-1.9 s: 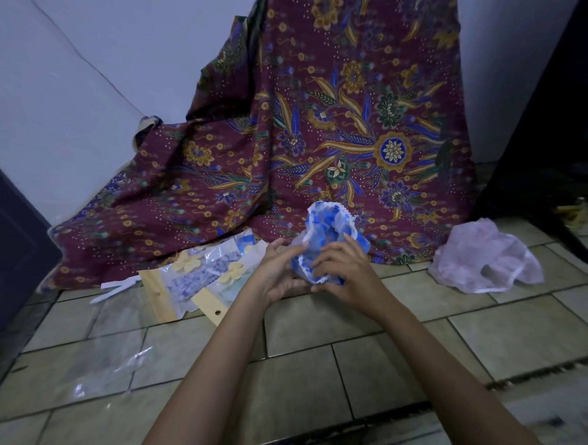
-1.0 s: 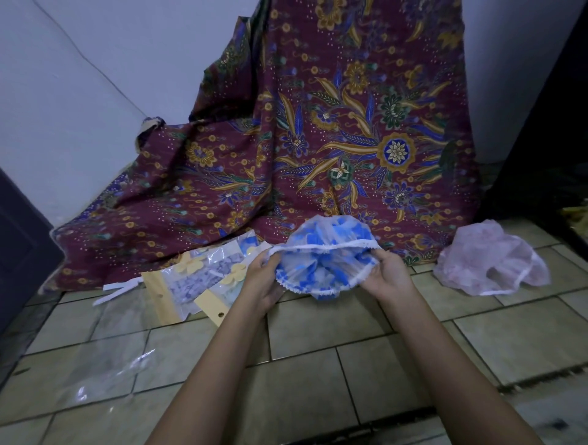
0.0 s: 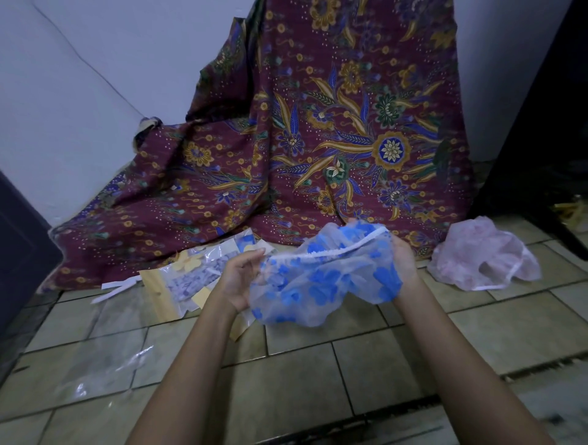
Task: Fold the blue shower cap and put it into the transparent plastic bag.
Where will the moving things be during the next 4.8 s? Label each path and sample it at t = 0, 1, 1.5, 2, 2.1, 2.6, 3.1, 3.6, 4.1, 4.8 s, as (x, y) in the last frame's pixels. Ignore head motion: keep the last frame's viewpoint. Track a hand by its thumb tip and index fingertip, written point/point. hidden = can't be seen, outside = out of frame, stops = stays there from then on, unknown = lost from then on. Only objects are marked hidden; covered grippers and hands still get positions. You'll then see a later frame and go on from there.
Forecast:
blue floral shower cap: (324, 274) (319, 238) (310, 250) (322, 243) (320, 255) (322, 283) (323, 294) (311, 284) (316, 281) (311, 292)
left hand: (275, 255)/(284, 260) (308, 244)/(304, 234) (291, 254)/(282, 230) (266, 220)/(277, 217) (263, 217)/(279, 222) (279, 239)/(281, 241) (285, 220)/(290, 239) (284, 246)/(281, 240) (267, 245)/(266, 234) (292, 212)/(282, 225)
right hand: (367, 223)/(345, 230) (310, 279)/(299, 271) (336, 250)/(339, 246) (367, 236)/(366, 231) (364, 235)/(360, 230) (360, 232)/(356, 222) (359, 222)/(349, 213) (365, 259)/(361, 257) (370, 246)/(370, 248) (363, 222)/(362, 227)

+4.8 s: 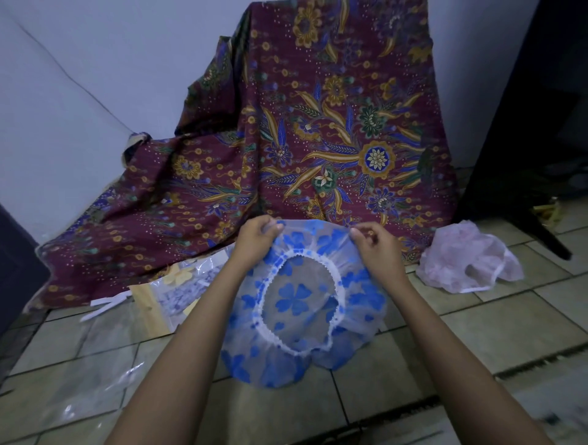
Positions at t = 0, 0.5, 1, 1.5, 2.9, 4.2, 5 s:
blue floral shower cap: (302, 301) (302, 296) (292, 298) (297, 294) (303, 308) (310, 317) (311, 321)
left hand: (281, 222)/(271, 235) (246, 238)/(246, 244) (299, 225)/(291, 230) (271, 223)/(262, 230) (257, 236)/(247, 250) (306, 353)/(298, 295) (295, 355)/(286, 292)
right hand: (351, 229)/(350, 235) (348, 248)/(377, 259) (343, 229)/(342, 244) (353, 238)/(367, 257) (350, 263)/(372, 275) (325, 292)/(317, 273) (321, 311)/(314, 298)

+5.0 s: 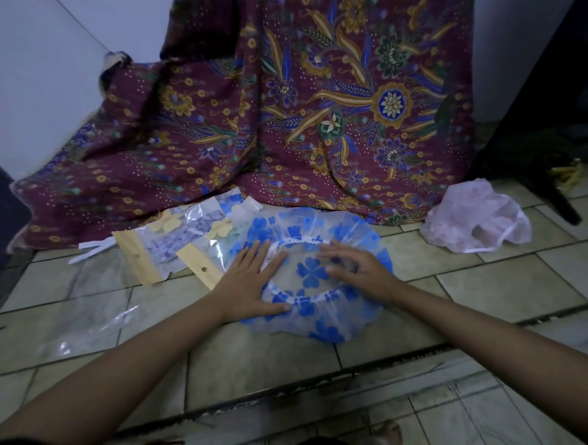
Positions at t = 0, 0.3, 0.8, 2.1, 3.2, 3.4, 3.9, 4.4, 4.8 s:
blue floral shower cap: (311, 273) (310, 270) (313, 267) (309, 273) (313, 245) (308, 250) (310, 256) (313, 265) (314, 266)
left hand: (292, 305)/(285, 244) (296, 302)/(291, 246) (289, 276)/(279, 234) (289, 287)/(293, 241) (253, 269)/(236, 268) (235, 251)/(218, 267) (262, 252)/(252, 213) (302, 254)/(282, 223) (305, 260)/(305, 232)
right hand: (321, 265)/(314, 252) (339, 261)/(338, 232) (359, 266)/(346, 235) (353, 276)/(336, 252) (373, 245)/(390, 269) (374, 243)/(395, 261) (383, 237)/(389, 238) (302, 269)/(302, 230) (296, 284)/(301, 232)

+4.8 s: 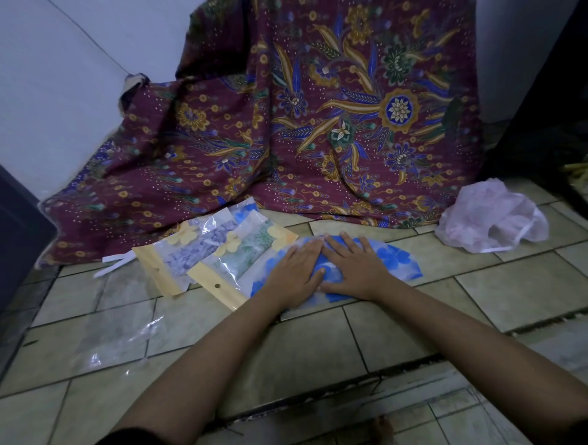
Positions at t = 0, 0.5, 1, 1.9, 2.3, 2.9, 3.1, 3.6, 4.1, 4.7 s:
blue floral shower cap: (333, 271) (341, 269) (336, 264) (323, 246) (321, 240) (319, 238) stops
left hand: (323, 266)/(321, 237) (324, 284)/(312, 245) (305, 291)/(310, 256) (335, 293)/(334, 265) (339, 279)/(332, 247) (333, 296)/(323, 288) (331, 288)/(320, 292) (328, 267)/(323, 274) (327, 270)/(324, 264) (329, 278)/(327, 285)
right hand: (317, 289)/(317, 238) (367, 259)/(372, 231) (371, 264)/(387, 245) (362, 195)/(348, 179) (364, 291)/(345, 284) (351, 282)/(350, 280) (356, 280)/(357, 283) (364, 267)/(360, 265) (362, 267)/(367, 265) (355, 278)/(352, 282)

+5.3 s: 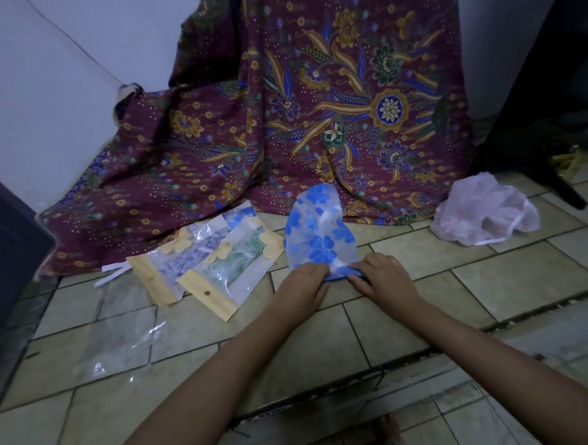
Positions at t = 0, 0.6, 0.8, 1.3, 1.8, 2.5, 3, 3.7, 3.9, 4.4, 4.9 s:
blue floral shower cap: (320, 234) (323, 233) (324, 233) (322, 233) (323, 235) (321, 232) (326, 233) (325, 235) (328, 238) (332, 245) (331, 247)
left hand: (332, 278)/(324, 276) (315, 257)/(312, 271) (314, 255)/(309, 266) (316, 269)/(318, 266) (315, 280)/(313, 274) (305, 250)/(302, 263) (306, 261)/(311, 251) (317, 280)/(315, 247) (316, 274)/(313, 256) (309, 251)/(300, 269) (305, 263)/(298, 268)
right hand: (350, 277)/(356, 277) (348, 255)/(359, 262) (345, 254)/(356, 258) (350, 258)/(351, 251) (348, 273)/(346, 262) (350, 246)/(350, 251) (355, 255)/(352, 243) (341, 274)/(343, 257) (346, 269)/(349, 259) (348, 245)/(359, 246) (348, 249)/(359, 244)

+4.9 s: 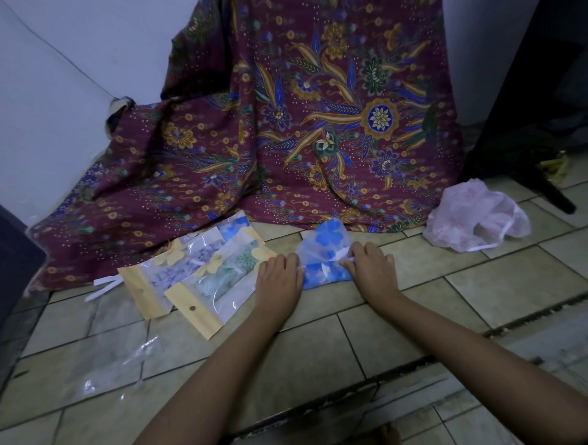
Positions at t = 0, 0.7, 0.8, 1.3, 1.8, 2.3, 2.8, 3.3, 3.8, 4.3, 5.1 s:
blue floral shower cap: (325, 256) (330, 255) (331, 253) (330, 257) (328, 256) (332, 259) (328, 258) (324, 264) (285, 277) (206, 303) (206, 298)
empty transparent plastic bag: (114, 335) (114, 335) (114, 335) (114, 335) (114, 335) (114, 335) (114, 335) (114, 335) (114, 335) (111, 339) (87, 296)
left hand: (299, 273)/(292, 278) (320, 279)/(319, 267) (321, 271)/(316, 267) (309, 253)/(304, 259) (316, 276)/(316, 269) (313, 255)/(312, 250) (308, 260)/(309, 264) (308, 279)/(305, 282) (271, 269)/(276, 252) (139, 327)/(93, 323) (92, 289)/(91, 273)
right hand: (342, 258)/(353, 253) (343, 283)/(344, 270) (345, 273)/(347, 267) (341, 253)/(346, 247) (345, 263)/(343, 263) (341, 254)/(345, 247) (337, 248)/(341, 240) (338, 288)/(336, 270) (285, 277)/(292, 271) (210, 314)/(223, 321) (206, 306)/(203, 310)

